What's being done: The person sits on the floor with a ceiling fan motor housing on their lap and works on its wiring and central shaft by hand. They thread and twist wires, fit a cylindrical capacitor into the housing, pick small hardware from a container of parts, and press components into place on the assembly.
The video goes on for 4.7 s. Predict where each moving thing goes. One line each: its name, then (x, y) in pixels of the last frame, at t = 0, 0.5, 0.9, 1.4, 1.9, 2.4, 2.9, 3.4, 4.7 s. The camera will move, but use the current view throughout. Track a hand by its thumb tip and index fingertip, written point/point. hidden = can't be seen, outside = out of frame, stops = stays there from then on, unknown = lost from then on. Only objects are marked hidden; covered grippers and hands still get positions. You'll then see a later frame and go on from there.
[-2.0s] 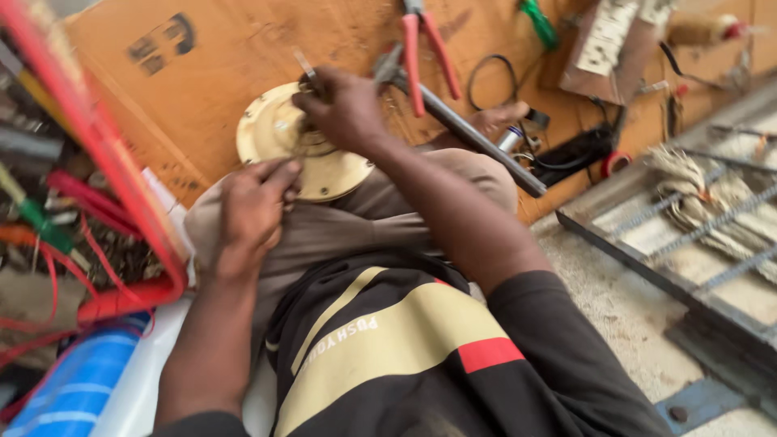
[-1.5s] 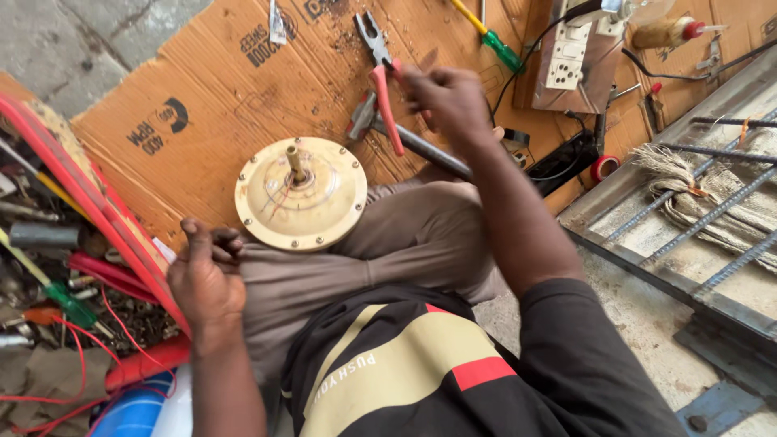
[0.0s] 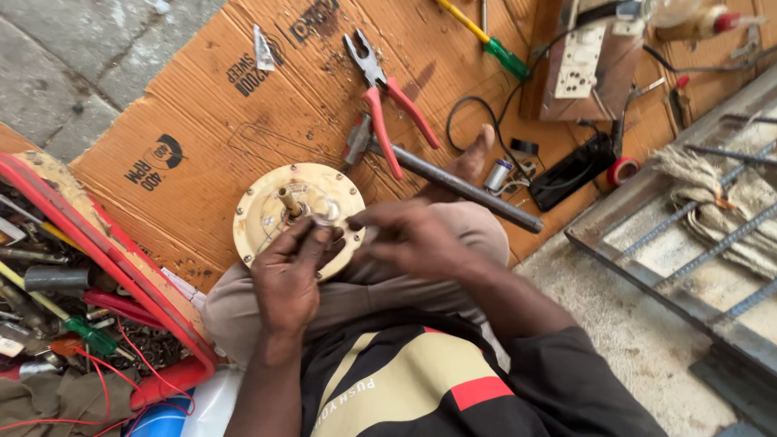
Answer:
silver and blue cylindrical capacitor: (498, 176) (489, 179) (569, 202) hidden hidden hidden hidden (505, 204) (505, 204)
small metal ring clamp bracket: (323, 220) (140, 266) (138, 274) (222, 278) (363, 258) (320, 277) (293, 276) (283, 282) (301, 279)
long yellow screwdriver with green handle: (476, 30) (476, 30) (476, 30) (476, 30) (476, 30) (476, 30) (476, 30) (419, 11) (409, 58)
left hand: (314, 233)/(312, 213) (152, 284)/(154, 275) (145, 294)/(149, 287) (227, 306)/(219, 294) (353, 282)/(340, 266) (319, 297)/(305, 279) (290, 296)/(281, 283) (280, 301)/(274, 290) (305, 295)/(293, 281)
right hand: (380, 247)/(369, 222) (484, 175)/(507, 194) (567, 197)/(562, 200) (552, 197)/(542, 196) (442, 143)/(434, 119) (317, 181)/(313, 163) (412, 54)/(416, 45) (468, 71)/(474, 54) outside

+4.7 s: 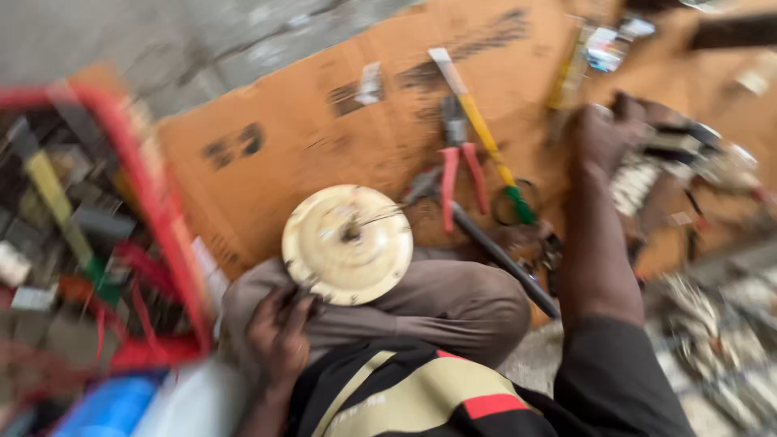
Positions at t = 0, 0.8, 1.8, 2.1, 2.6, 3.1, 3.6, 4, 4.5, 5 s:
silver and blue cylindrical capacitor: (522, 280) (522, 280) (522, 280) (522, 280) (472, 244) (628, 304) (588, 252) (402, 213) (388, 235) (378, 233)
small metal ring clamp bracket: (303, 285) (373, 257) (335, 259) (290, 255) (216, 219) (192, 211) (255, 250) (368, 239) (373, 236) (360, 236)
small yellow tester screwdriver: hidden (497, 201) hidden hidden (512, 262) (567, 320) (577, 291) (435, 268) (428, 272) (425, 262)
left hand: (303, 302)/(295, 285) (369, 287)/(356, 267) (327, 274)/(325, 258) (282, 275)/(281, 259) (200, 240)/(208, 235) (178, 235)/(186, 233) (245, 267)/(242, 249) (358, 259)/(360, 236) (360, 252)/(366, 231) (350, 249)/(355, 229)
right hand: (584, 91)/(605, 77) (470, 210)/(469, 195) (385, 268)/(389, 226) (599, 304)/(609, 307) (499, 239)/(504, 256) (652, 335)/(635, 307) (605, 284)/(604, 247) (429, 225)/(428, 205) (404, 239)/(400, 230) (397, 252)/(391, 216)

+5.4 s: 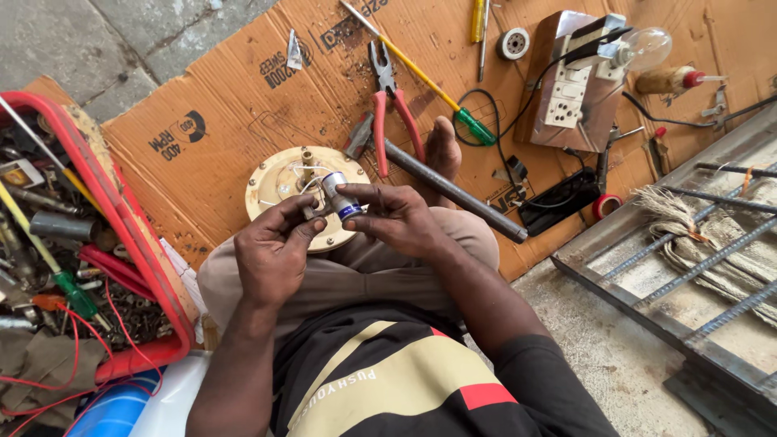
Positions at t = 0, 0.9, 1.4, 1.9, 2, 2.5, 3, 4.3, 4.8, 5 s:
cream ceiling fan motor housing: (306, 198) (319, 198) (302, 193) (302, 193) (302, 193) (357, 150) (316, 132) (291, 144) (288, 170) (302, 180)
silver and blue cylindrical capacitor: (341, 197) (497, 99) (501, 98) (435, 131) (439, 126) (497, 45) (427, 23) (368, 106) (329, 170) (358, 177)
small metal ring clamp bracket: (319, 204) (491, 74) (491, 74) (417, 126) (421, 119) (478, 43) (404, 24) (327, 99) (291, 155) (327, 158)
small yellow tester screwdriver: (428, 200) (495, 153) (500, 150) (461, 174) (458, 192) hidden hidden hidden hidden (377, 208)
left hand: (317, 220)/(313, 195) (328, 153)/(324, 143) (195, 154)/(185, 147) (301, 295)/(308, 293) (317, 291)/(327, 297) (342, 300)/(348, 312) (333, 317)/(341, 325) (302, 168)/(302, 172) (275, 175)/(293, 181) (286, 191)/(286, 190)
right hand: (352, 228)/(341, 190) (512, 117)/(515, 95) (512, 112)/(515, 88) (441, 153)/(446, 116) (440, 148)/(446, 109) (485, 72)/(518, 25) (419, 41)/(435, 0) (352, 126)/(359, 114) (317, 198)/(319, 158) (337, 200)/(355, 164)

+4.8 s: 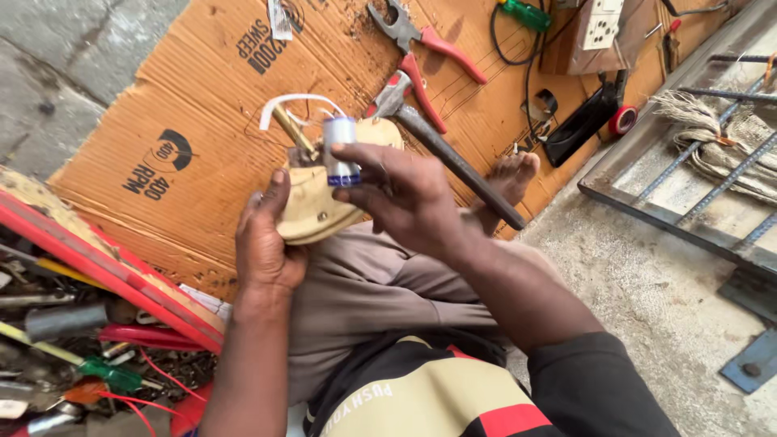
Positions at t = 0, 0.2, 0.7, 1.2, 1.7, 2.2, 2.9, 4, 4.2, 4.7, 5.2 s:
cream ceiling fan motor housing: (330, 185) (336, 184) (338, 192) (350, 205) (360, 212) (360, 212) (360, 212) (347, 215) (345, 218) (343, 229) (347, 239)
silver and blue cylindrical capacitor: (341, 152) (372, 148) (358, 140) (419, 106) (338, 198) (353, 172) (359, 150) (338, 170) (333, 178) (332, 196) (339, 214)
small metal ring clamp bracket: (307, 153) (342, 141) (329, 139) (396, 97) (314, 212) (328, 171) (339, 160) (322, 177) (317, 187) (317, 203) (323, 222)
long yellow screwdriver with green handle: (520, 11) (520, 11) (520, 11) (520, 11) (520, 11) (520, 11) (520, 11) (520, 11) outside (433, 32) (433, 32)
small yellow tester screwdriver: hidden (412, 185) (389, 194) (449, 158) (395, 198) (396, 168) (401, 136) (476, 48) hidden hidden hidden
red-handled pliers: (416, 44) (416, 44) (416, 44) (416, 44) (416, 44) (416, 44) (416, 44) (442, 66) stops
left hand: (277, 171)/(292, 168) (288, 181)/(279, 175) (285, 183)/(262, 170) (321, 194)/(264, 188) (337, 251)/(307, 234) (338, 188)/(307, 157) (322, 156)/(298, 111) (335, 191)/(313, 173) (329, 199)/(308, 182) (329, 218)/(309, 203) (335, 236)/(314, 220)
right hand: (349, 194)/(344, 149) (364, 186)/(375, 141) (362, 167)/(360, 131) (420, 143)/(423, 104) (367, 227)/(347, 189) (365, 204)/(358, 167) (367, 170)/(359, 140) (461, 56)/(453, 47) outside outside outside

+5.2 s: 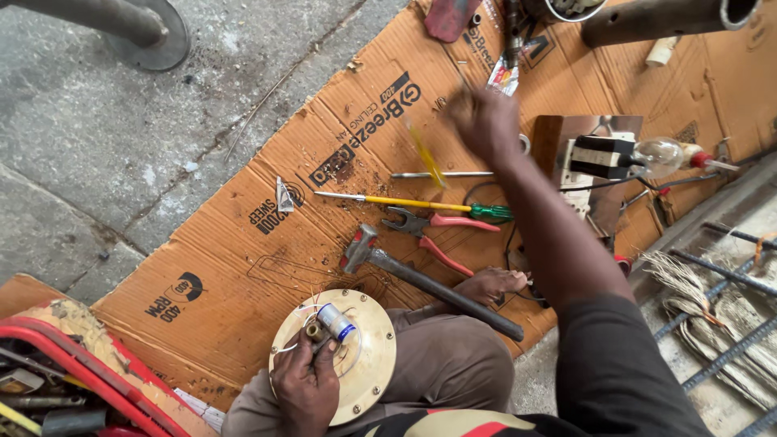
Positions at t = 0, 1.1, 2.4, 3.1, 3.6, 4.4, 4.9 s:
cream ceiling fan motor housing: (333, 356) (327, 357) (315, 344) (318, 331) (338, 315) (259, 257) (264, 247)
silver and blue cylindrical capacitor: (335, 322) (328, 322) (307, 311) (309, 297) (330, 278) (266, 244) (301, 245)
small metal ring clamp bracket: (319, 328) (312, 328) (286, 323) (286, 304) (314, 278) (258, 243) (291, 229)
small yellow tester screwdriver: hidden hidden (626, 283) (552, 305) (545, 297) hidden hidden
small yellow-handled screwdriver: (425, 154) (358, 132) stops
metal-handled hammer: (427, 285) (427, 285) (427, 285) (427, 285) (427, 285) (428, 283) (445, 252)
red plastic tray of parts: (67, 388) (67, 388) (67, 388) (67, 388) (67, 388) (67, 388) (175, 400)
dark thick metal shaft: (512, 30) (444, 124) (387, 152) stops
small white and blue sachet: (503, 78) (475, 138) (467, 146) stops
maroon sandpaper piece: (449, 17) (441, 144) (444, 151) stops
left hand: (328, 343)/(312, 325) (320, 345)/(308, 329) (288, 322)/(280, 308) (287, 299)/(280, 283) (332, 267)/(310, 252) (293, 204)/(267, 202) (270, 360)/(278, 359)
right hand: (431, 98)/(440, 82) (447, 166)/(450, 144) (581, 266)/(590, 254) (537, 278)/(537, 278) (538, 264)/(536, 261) (532, 232)/(527, 232) (592, 192)/(592, 175)

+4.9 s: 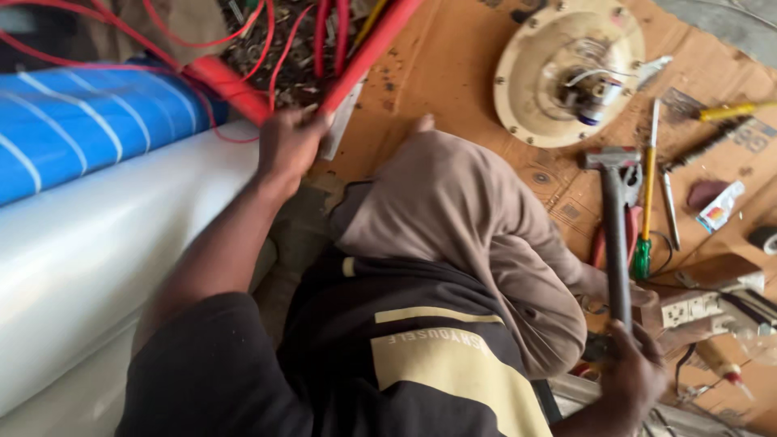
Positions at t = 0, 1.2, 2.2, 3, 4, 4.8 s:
small yellow tester screwdriver: hidden (763, 389) (752, 387) (727, 384) (725, 386) (655, 398)
metal-handled hammer: (616, 237) (642, 236) (641, 237) (635, 238) (651, 234) (626, 227)
red plastic tray of parts: (273, 36) (315, 66) (215, 52) stops
left hand: (337, 124)/(336, 132) (321, 114)/(327, 112) (350, 179)/(350, 182) (326, 185)/(327, 172) (381, 161)/(379, 163) (321, 95)/(308, 105)
right hand: (619, 324)/(626, 317) (707, 333)/(709, 330) (700, 332)/(701, 329) (689, 331)/(690, 326) (721, 330)/(721, 328) (660, 374)/(679, 365)

